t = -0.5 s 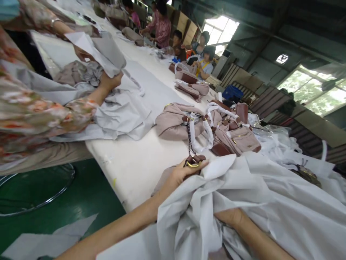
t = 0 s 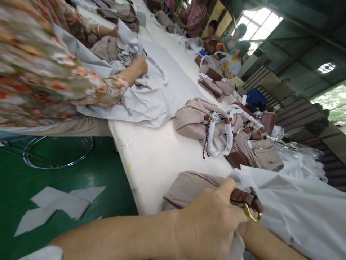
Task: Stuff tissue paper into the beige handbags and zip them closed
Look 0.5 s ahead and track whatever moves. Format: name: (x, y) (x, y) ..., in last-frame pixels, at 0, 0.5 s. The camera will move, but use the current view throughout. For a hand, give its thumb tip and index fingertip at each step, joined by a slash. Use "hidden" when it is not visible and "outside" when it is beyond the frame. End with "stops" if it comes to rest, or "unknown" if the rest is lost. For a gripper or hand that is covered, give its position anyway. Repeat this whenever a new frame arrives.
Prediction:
left hand: (234, 231)/(248, 228) (199, 186)/(207, 160)

